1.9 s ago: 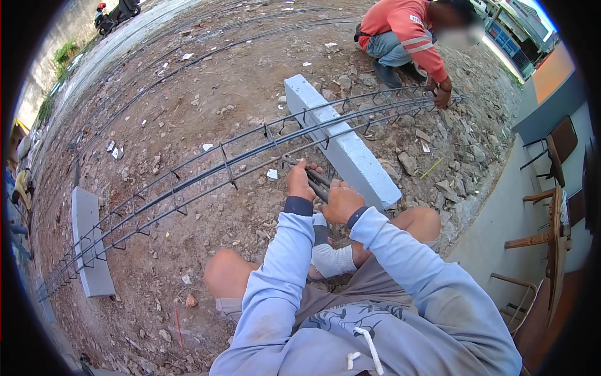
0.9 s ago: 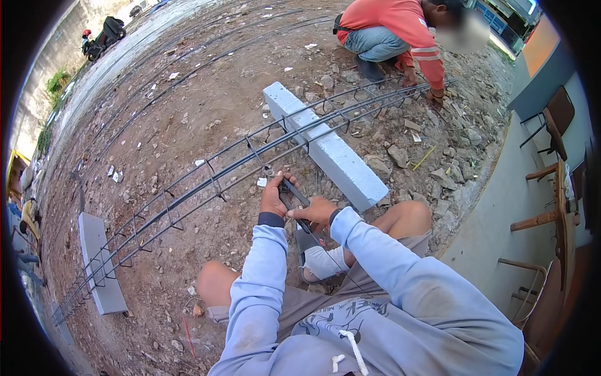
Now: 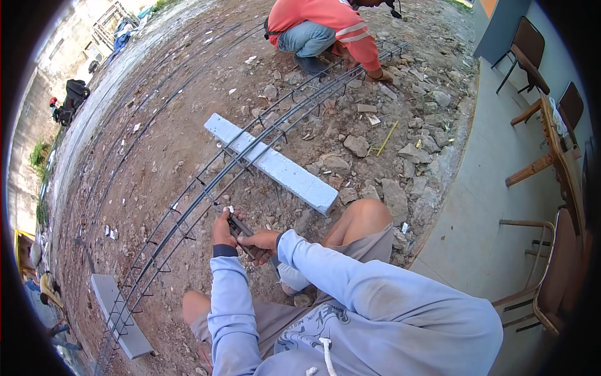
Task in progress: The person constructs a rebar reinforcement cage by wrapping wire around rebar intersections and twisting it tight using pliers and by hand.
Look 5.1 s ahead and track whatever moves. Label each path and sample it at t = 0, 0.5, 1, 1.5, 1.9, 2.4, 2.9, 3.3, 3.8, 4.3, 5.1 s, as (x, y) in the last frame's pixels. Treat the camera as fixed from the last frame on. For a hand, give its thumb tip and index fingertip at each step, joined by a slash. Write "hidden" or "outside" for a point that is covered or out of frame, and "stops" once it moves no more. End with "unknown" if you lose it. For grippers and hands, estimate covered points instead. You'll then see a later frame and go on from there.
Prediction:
dark metal pliers: (242, 233) (246, 220) (272, 207) (269, 204) (290, 180) (297, 175) stops
thin tie wire strand: hidden hidden (254, 196) (248, 196) (264, 208) (259, 199) (262, 186) (253, 174) (252, 176) (252, 173) (247, 170)
left hand: (226, 208)/(230, 209) (225, 205)/(238, 207) (246, 190)/(256, 189) (240, 190)/(250, 189) (255, 205)/(261, 207) (249, 190)/(254, 191) (236, 164)/(235, 170) (245, 168)/(240, 171) (245, 169)/(238, 163) (248, 168)/(246, 162) (244, 167)/(246, 161)
right hand: (239, 238)/(248, 250) (264, 242)/(262, 237) (273, 212)/(275, 210) (273, 201)/(272, 207) (292, 169)/(295, 177) (281, 183)/(285, 171) (273, 195)/(273, 194) (263, 181)/(262, 178) (257, 184)/(256, 179) (255, 178)/(254, 175) (246, 170)/(252, 172)

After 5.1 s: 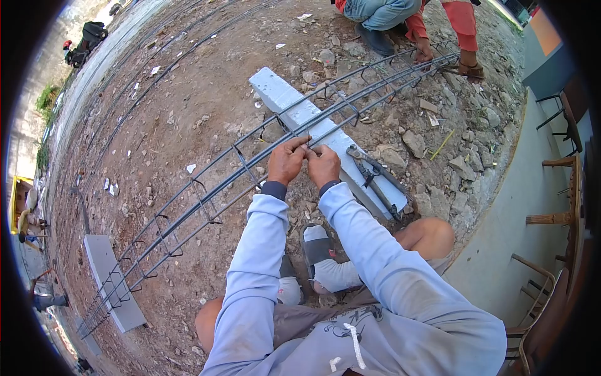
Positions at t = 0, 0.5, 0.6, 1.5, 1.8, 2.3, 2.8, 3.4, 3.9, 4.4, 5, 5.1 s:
left hand: (305, 146)/(306, 138) (307, 143)/(308, 147) (309, 146)/(307, 148) (301, 155)/(295, 149) (305, 155)/(295, 142) (296, 149)/(290, 138) (294, 153)/(292, 144) (297, 161)/(299, 148) (287, 158)/(293, 145) (291, 159)/(296, 147) (304, 164)/(299, 160) (306, 162)/(307, 159)
right hand: (307, 151)/(313, 154) (308, 151)/(314, 153) (308, 150)/(314, 152) (307, 146)/(311, 157) (308, 148)/(310, 158) (308, 149)/(310, 159) (308, 148)/(310, 159) (315, 164)/(318, 165) (300, 156)/(304, 153) (306, 168)/(306, 176) (369, 200)/(385, 170) (369, 200)/(380, 174)

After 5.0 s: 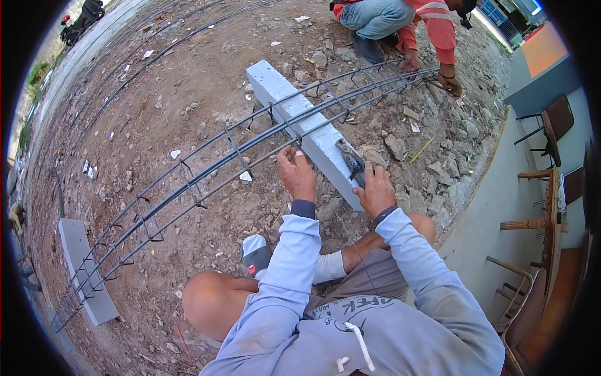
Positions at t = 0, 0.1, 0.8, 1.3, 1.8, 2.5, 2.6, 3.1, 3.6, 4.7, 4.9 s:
dark metal pliers: (357, 166) (355, 168) (332, 157) (326, 156) (322, 162) (324, 173) (326, 178) (326, 184) (326, 184) (318, 187) (317, 188)
left hand: (296, 152)/(291, 148) (297, 150)/(298, 149) (297, 148)/(299, 149) (298, 150)/(299, 151) (297, 150)/(299, 151) (312, 142)/(318, 149) (316, 143)/(320, 151) (312, 149)/(325, 151) (317, 149)/(323, 165) (321, 157)/(319, 176) (322, 158)/(308, 174)
right hand: (355, 191)/(371, 164) (355, 191)/(367, 167) (342, 175)/(336, 151) (337, 176)/(332, 144) (330, 177)/(334, 155) (323, 194)/(341, 173) (328, 204)/(345, 179) (337, 180)/(324, 201) (325, 202)/(338, 203) (315, 203)/(318, 207) (309, 204)/(312, 212)

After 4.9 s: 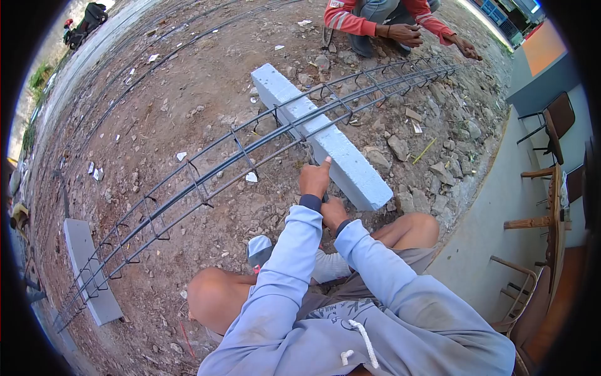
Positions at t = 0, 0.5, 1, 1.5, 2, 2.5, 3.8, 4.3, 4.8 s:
dark metal pliers: (321, 188) (319, 189) (328, 177) (358, 176) (390, 166) (359, 171) stops
thin tie wire strand: hidden hidden hidden (356, 153) (340, 166) (344, 150) (351, 117) stops
left hand: (327, 158)/(313, 174) (314, 153)/(325, 156) (321, 151)/(327, 159) (356, 153)/(352, 165) (331, 154)/(336, 160) (342, 147)/(346, 154) (350, 108)/(340, 113) (349, 109)/(346, 102) (347, 112)/(350, 107)
right hand: (314, 203)/(317, 211) (319, 198)/(313, 211) (331, 208)/(332, 197) (367, 177)/(351, 186) (394, 147)/(388, 154) (367, 167)/(372, 153) (354, 124)/(349, 119) (352, 122)/(348, 119) (348, 118)/(350, 118)

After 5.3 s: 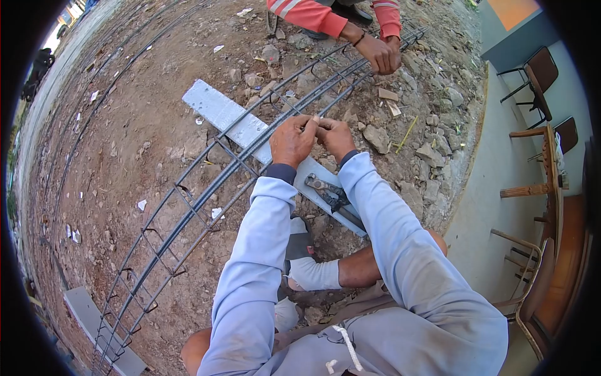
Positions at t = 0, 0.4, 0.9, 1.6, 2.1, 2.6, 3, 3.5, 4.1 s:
thin tie wire strand: (317, 123) (314, 125) (312, 124) (312, 124) (311, 126) (310, 128) (311, 128) (313, 123) (304, 126)
left hand: (314, 123)/(310, 120) (314, 126)/(302, 119) (307, 130)/(302, 119) (309, 129)/(302, 121) (309, 129)/(294, 122) (309, 131)/(284, 112) (308, 132)/(300, 119) (312, 123)/(296, 123) (296, 116)/(290, 110)

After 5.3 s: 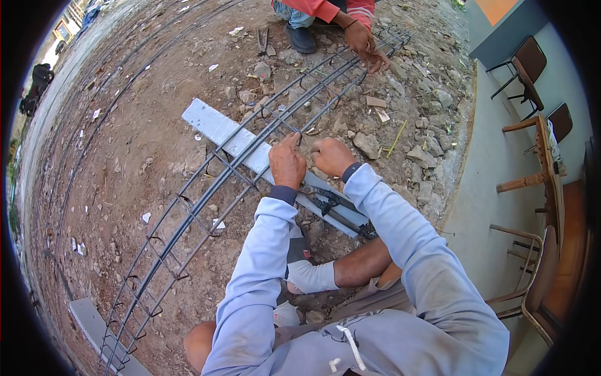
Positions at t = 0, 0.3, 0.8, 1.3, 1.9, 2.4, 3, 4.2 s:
dark metal pliers: (330, 203) (330, 203) (330, 203) (330, 203) (344, 204) (341, 135) (341, 144) (347, 164)
thin tie wire strand: (306, 144) (299, 137) (300, 132) (303, 135) (300, 137) (299, 136) (305, 138) (317, 147)
left hand: (294, 148)/(298, 136) (291, 149)/(298, 134) (290, 146)/(292, 127) (293, 146)/(300, 135) (291, 149)/(294, 134) (312, 162)/(312, 147) (316, 162)/(316, 153) (309, 140)/(313, 144)
right hand: (315, 154)/(314, 152) (304, 139)/(298, 138) (313, 132)/(313, 129) (312, 167)/(311, 142) (348, 220)/(353, 210) (357, 147)/(342, 129) (357, 156)/(334, 125) (326, 154)/(344, 173)

